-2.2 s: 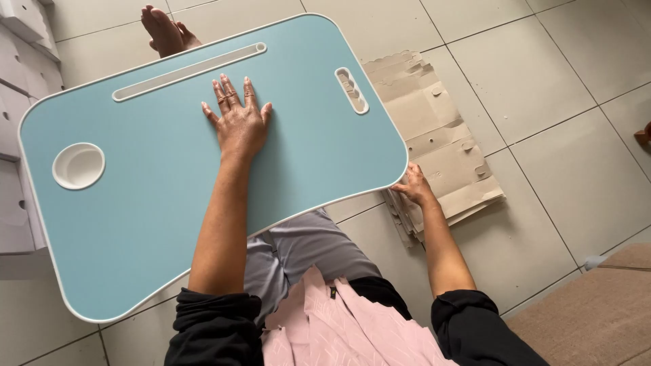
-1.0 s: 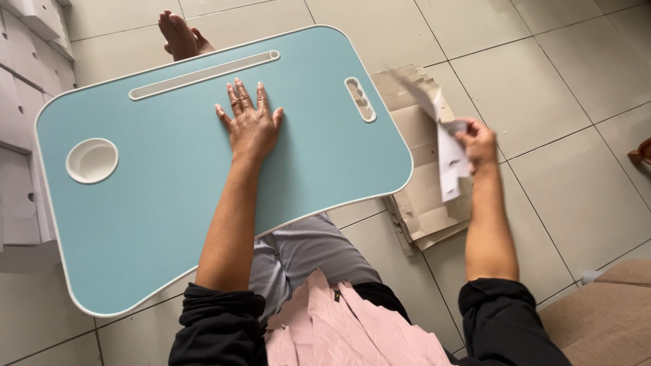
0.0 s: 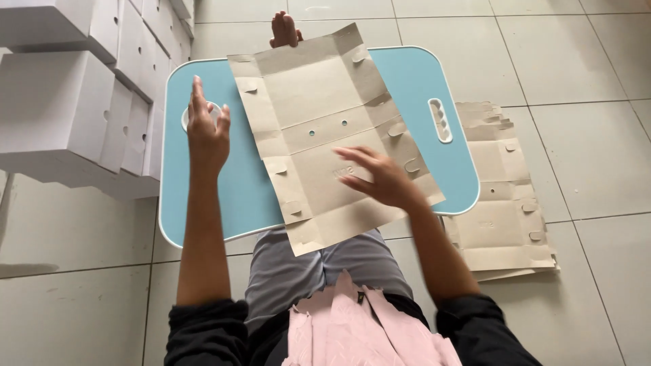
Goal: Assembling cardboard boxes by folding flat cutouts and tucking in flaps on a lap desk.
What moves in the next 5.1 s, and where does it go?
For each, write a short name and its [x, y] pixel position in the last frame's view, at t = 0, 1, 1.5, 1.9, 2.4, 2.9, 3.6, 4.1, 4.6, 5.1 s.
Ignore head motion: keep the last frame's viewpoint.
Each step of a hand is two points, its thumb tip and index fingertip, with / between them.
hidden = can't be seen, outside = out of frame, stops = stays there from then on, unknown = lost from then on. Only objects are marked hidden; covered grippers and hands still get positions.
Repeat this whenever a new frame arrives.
white and brown cardboard box cutout: [329, 137] [328, 141] [333, 142] [330, 139] [332, 142] [334, 136] [331, 118] [329, 118] [342, 132] [336, 127]
left hand: [226, 108]/[197, 79] [290, 209]/[289, 177] [329, 237]/[329, 203] [300, 238]/[295, 204] [289, 225]/[299, 204] [278, 200]/[277, 183] [340, 151]/[337, 126] [337, 151]/[335, 125] [332, 128]/[327, 116] [320, 115]/[323, 92]
right hand: [343, 181]/[335, 151] [393, 188]/[392, 184] [325, 230]/[334, 199] [361, 225]/[380, 188] [377, 222]/[378, 192] [419, 182]/[416, 178] [367, 120]/[371, 93] [327, 73]/[337, 57] [349, 74]/[358, 83] [342, 89]/[348, 91]

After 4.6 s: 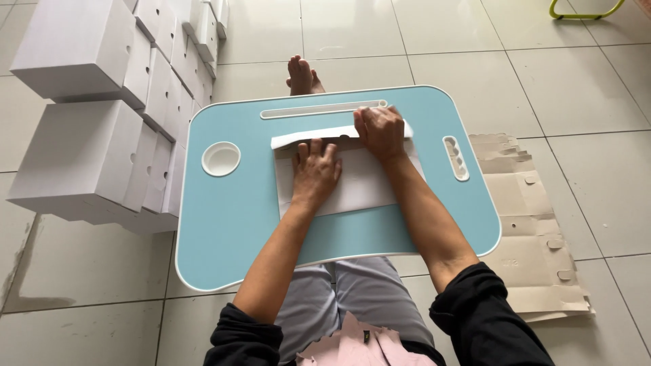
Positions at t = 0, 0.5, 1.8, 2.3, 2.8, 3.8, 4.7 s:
left hand: [338, 164]/[332, 152] [326, 153]/[328, 131] [323, 153]/[317, 130] [307, 148]/[292, 127] [330, 155]/[316, 131] [303, 152]/[284, 130] [329, 196]/[307, 168]
right hand: [353, 114]/[363, 121] [347, 127]/[353, 128] [324, 149]/[327, 132] [314, 148]/[321, 127] [357, 133]/[369, 114] [368, 131]/[384, 112] [350, 147]/[357, 123]

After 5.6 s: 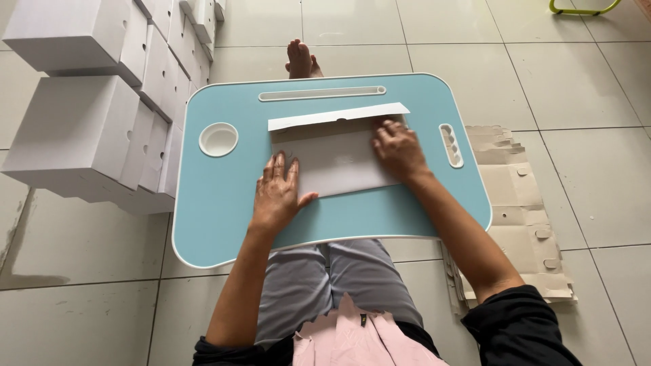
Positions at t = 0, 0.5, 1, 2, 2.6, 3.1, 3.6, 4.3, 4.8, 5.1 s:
white and brown cardboard box cutout: [338, 153] [335, 151] [336, 165] [336, 171] [333, 176] [326, 170] [325, 171] [325, 160] stops
left hand: [318, 196]/[295, 162] [305, 190]/[297, 135] [293, 215]/[295, 216] [302, 253]/[291, 221] [299, 258]/[300, 260] [321, 259]/[334, 245] [314, 260]/[330, 251] [329, 263]/[362, 226] [355, 258]/[353, 222] [258, 208]/[245, 184]
right hand: [371, 142]/[377, 131] [366, 133]/[376, 123] [404, 201]/[404, 201] [394, 236]/[398, 198] [415, 235]/[423, 239] [412, 243]/[410, 224] [394, 250]/[404, 225] [447, 222]/[438, 201] [366, 197]/[364, 176] [369, 196]/[361, 175]

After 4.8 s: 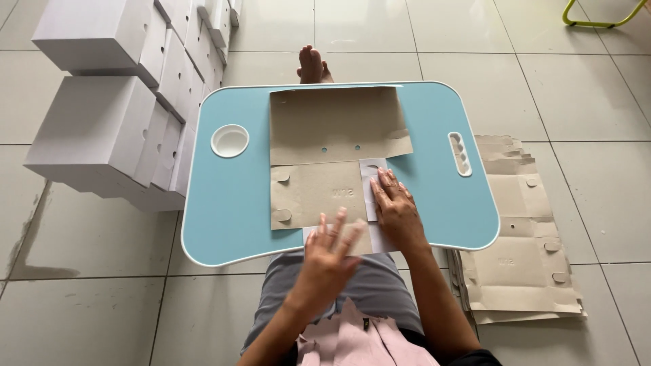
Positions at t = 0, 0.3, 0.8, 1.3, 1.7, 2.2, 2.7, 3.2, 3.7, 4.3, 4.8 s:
white and brown cardboard box cutout: [336, 163] [338, 164] [341, 162] [340, 161] [337, 160] [342, 161] [345, 162] [346, 164] [349, 169] stops
left hand: [362, 261]/[361, 225] [269, 207]/[257, 183] [327, 187]/[330, 176] [370, 200]/[373, 176] [340, 181]/[352, 157] [288, 158]/[279, 124] [364, 167]/[365, 148] [366, 174]/[368, 153] [286, 128]/[281, 106] [308, 122]/[304, 111] [311, 118]/[308, 77]
right hand: [375, 201]/[373, 180] [377, 200]/[371, 179] [378, 200]/[371, 180] [414, 155]/[423, 134] [371, 162]/[359, 144] [376, 163]/[361, 143] [388, 134]/[379, 127] [404, 84]/[396, 69] [362, 111]/[359, 105] [366, 111]/[360, 108] [357, 104]/[383, 67]

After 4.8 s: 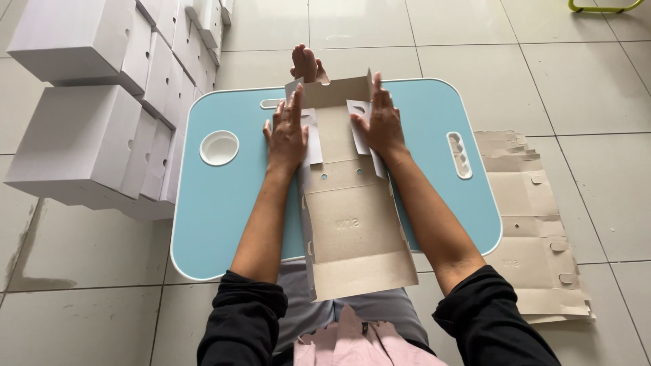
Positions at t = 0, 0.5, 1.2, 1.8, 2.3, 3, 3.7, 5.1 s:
white and brown cardboard box cutout: [344, 183] [346, 185] [342, 184] [339, 184] [339, 184] [330, 179] [322, 182] [346, 177]
left hand: [303, 128]/[298, 86] [296, 116]/[283, 89] [354, 284]/[334, 233] [326, 286]/[319, 269] [316, 266]/[315, 251] [376, 263]/[368, 241] [370, 253]/[371, 235] [300, 226]/[305, 207]
right hand: [352, 113]/[378, 73] [383, 96]/[379, 81] [355, 272]/[371, 224] [397, 272]/[397, 254] [394, 253]/[392, 245] [380, 230]/[384, 230] [390, 238]/[391, 219] [417, 216]/[411, 214]

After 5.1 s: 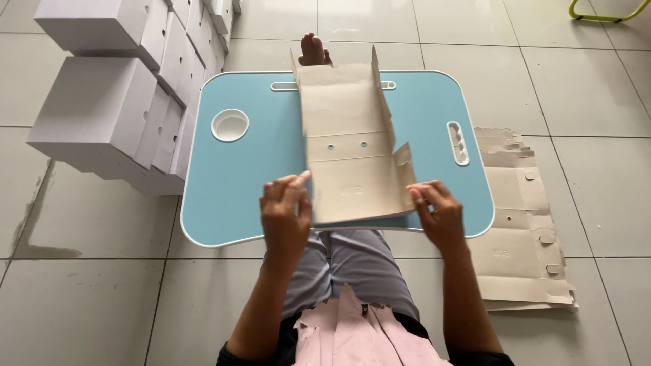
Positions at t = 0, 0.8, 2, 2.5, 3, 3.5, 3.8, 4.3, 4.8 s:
white and brown cardboard box cutout: [349, 150] [359, 146] [350, 150] [336, 139] [330, 138] [336, 129] stops
left hand: [303, 194]/[309, 175] [329, 211]/[327, 185] [325, 207]/[315, 184] [300, 150]/[301, 134] [382, 121]/[372, 118] [369, 129]/[372, 127] [371, 135]/[377, 130] stops
right hand: [414, 192]/[409, 190] [348, 224]/[350, 205] [325, 230]/[324, 217] [391, 151]/[386, 138] [375, 144]/[372, 151] [390, 132]/[390, 122] [387, 135]/[388, 125] stops

